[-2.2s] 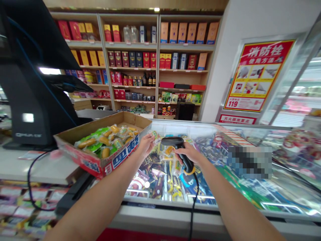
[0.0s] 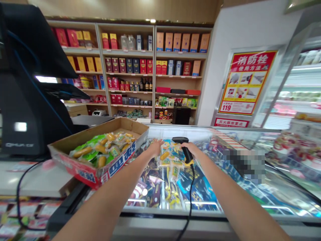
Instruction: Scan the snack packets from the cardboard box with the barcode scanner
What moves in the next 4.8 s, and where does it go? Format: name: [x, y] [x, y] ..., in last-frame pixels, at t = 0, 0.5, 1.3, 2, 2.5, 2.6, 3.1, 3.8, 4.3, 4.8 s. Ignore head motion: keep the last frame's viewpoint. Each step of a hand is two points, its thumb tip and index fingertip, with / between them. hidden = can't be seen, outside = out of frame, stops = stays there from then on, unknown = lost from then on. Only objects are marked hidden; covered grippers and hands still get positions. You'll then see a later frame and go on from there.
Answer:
black and yellow barcode scanner: [185, 149] [175, 153] [179, 154] [179, 155] [179, 154] [179, 153] [180, 153] [180, 153] [179, 155] [178, 155]
yellow snack in clear packet: hidden [154, 147] [154, 144] [154, 144] [128, 130] [128, 134] hidden hidden hidden hidden
yellow snack in clear packet: hidden hidden hidden hidden hidden hidden [158, 151] [156, 145] [158, 144] [154, 142]
left hand: [160, 150]/[165, 145] [155, 149]/[149, 148] [160, 148]/[155, 141] [161, 148]/[155, 142] [139, 129]/[135, 133] [144, 132]/[141, 133] [161, 152]/[161, 155] [158, 148]/[157, 141] [161, 150]/[159, 142] [159, 145]/[156, 143]
right hand: [181, 146]/[182, 148] [170, 149]/[170, 151] [173, 150]/[172, 151] [172, 151]/[172, 153] [172, 151]/[172, 152] [173, 150]/[172, 151] [173, 149]/[173, 151] [173, 150]/[173, 151] [173, 151]/[174, 154] [171, 152]/[172, 154]

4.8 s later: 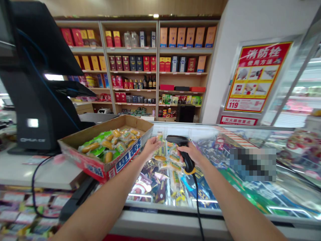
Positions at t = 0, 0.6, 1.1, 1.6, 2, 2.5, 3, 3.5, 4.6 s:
black and yellow barcode scanner: [184, 152] [166, 142] [193, 147] [184, 153] [185, 152] [187, 155] [187, 155] [181, 149] [188, 151]
yellow snack in clear packet: hidden hidden [169, 149] [169, 152] [166, 143] [156, 140] [159, 143] [154, 131] hidden
left hand: [164, 142]/[161, 140] [142, 126]/[135, 123] [171, 150]/[172, 148] [171, 152]/[171, 152] [169, 145]/[167, 143] [159, 136]/[156, 138] [160, 137]/[156, 140] [153, 131]/[150, 133] [161, 154]/[159, 151]
right hand: [177, 148]/[178, 151] [156, 140]/[160, 144] [186, 143]/[188, 144] [179, 147]/[177, 149] [179, 146]/[174, 146] [179, 153]/[179, 152] [178, 154]/[179, 154] [174, 146]/[174, 148] [181, 147]/[181, 149]

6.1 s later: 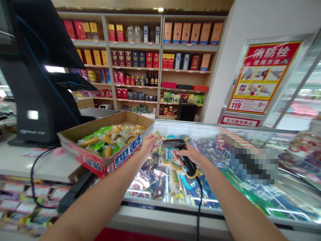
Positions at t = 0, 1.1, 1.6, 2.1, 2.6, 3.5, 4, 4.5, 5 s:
black and yellow barcode scanner: [184, 155] [173, 142] [188, 145] [186, 154] [182, 153] [189, 155] [189, 157] [187, 157] [172, 141]
yellow snack in clear packet: [157, 140] [133, 122] hidden hidden hidden hidden hidden hidden hidden
yellow snack in clear packet: hidden hidden hidden [172, 150] [165, 151] [159, 140] [160, 142] [159, 141] hidden
left hand: [160, 136]/[157, 138] [146, 123]/[140, 128] [169, 147]/[168, 145] [173, 153]/[171, 147] [169, 152]/[166, 149] [163, 139]/[160, 139] [164, 139]/[160, 138] [165, 138]/[160, 139] [146, 123]/[141, 127]
right hand: [175, 153]/[176, 155] [165, 139]/[165, 141] [181, 140]/[181, 143] [177, 147]/[179, 150] [175, 147]/[175, 148] [181, 155]/[180, 153] [180, 157]/[180, 156] [179, 156]/[179, 156] [163, 138]/[165, 142]

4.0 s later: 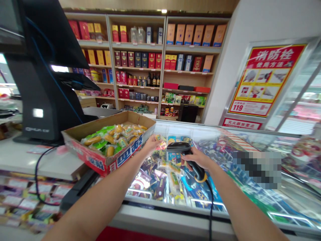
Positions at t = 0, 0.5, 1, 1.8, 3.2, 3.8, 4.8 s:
black and yellow barcode scanner: [190, 158] [188, 158] [174, 142] [193, 149] [187, 153] [187, 154] [190, 153]
yellow snack in clear packet: hidden hidden hidden [170, 157] [166, 149] [163, 143] [161, 139]
left hand: [166, 140]/[162, 139] [167, 139]/[162, 139] [148, 123]/[143, 127] [174, 163]/[171, 152] [165, 157]/[165, 151] [165, 147]/[165, 145] [166, 142]/[165, 136]
right hand: [182, 158]/[182, 157] [181, 157]/[181, 157] [165, 139]/[167, 142] [188, 143]/[186, 145] [181, 148]/[179, 149] [181, 148]/[179, 149] [182, 149]/[181, 150]

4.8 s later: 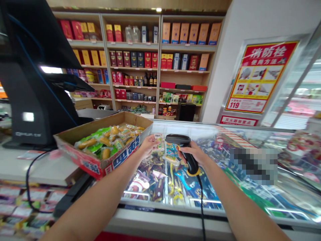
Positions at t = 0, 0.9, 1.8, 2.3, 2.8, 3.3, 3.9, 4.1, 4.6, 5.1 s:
black and yellow barcode scanner: [187, 152] [184, 152] [174, 142] [183, 151] [185, 149] [183, 152] [182, 153] [182, 153] [176, 147] [166, 139]
yellow snack in clear packet: hidden hidden hidden [155, 149] [157, 140] [158, 140] [158, 140] [158, 140] [153, 136] hidden
left hand: [163, 142]/[162, 136] [164, 142]/[163, 137] [155, 155]/[154, 147] [156, 154]/[150, 151] [163, 143]/[160, 140] [165, 145]/[163, 137] [165, 146]/[164, 138] [166, 147]/[164, 138] [156, 130]/[153, 132] [133, 123]/[132, 119]
right hand: [179, 149]/[179, 150] [177, 150]/[177, 151] [166, 138]/[167, 140] [178, 147]/[177, 148] [179, 145]/[177, 145] [175, 149]/[176, 150] [175, 151]/[177, 155] [175, 151]/[176, 154] [169, 144]/[170, 147] [158, 136]/[159, 138]

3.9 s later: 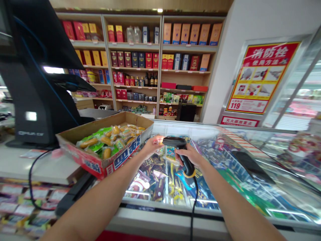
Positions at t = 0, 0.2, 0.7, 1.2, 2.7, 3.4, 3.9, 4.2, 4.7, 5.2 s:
black and yellow barcode scanner: [183, 153] [183, 153] [177, 147] [167, 139] [187, 152] [186, 153] [180, 150] [166, 136] [177, 148] [180, 158]
yellow snack in clear packet: [171, 159] [171, 159] [171, 159] [171, 159] [162, 140] [162, 140] [150, 131] [140, 128] stops
left hand: [166, 146]/[165, 138] [167, 147]/[165, 138] [157, 130]/[153, 132] [134, 123]/[133, 119] [167, 146]/[164, 135] [167, 146]/[165, 137] [154, 129]/[151, 128] [129, 119]/[131, 119] [150, 137]/[150, 135] [164, 173]/[169, 167]
right hand: [175, 151]/[177, 155] [176, 151]/[177, 154] [170, 144]/[171, 147] [159, 136]/[160, 138] [180, 148]/[178, 149] [179, 149]/[179, 153] [173, 146]/[174, 149] [159, 133]/[160, 135] [171, 143]/[171, 145] unknown

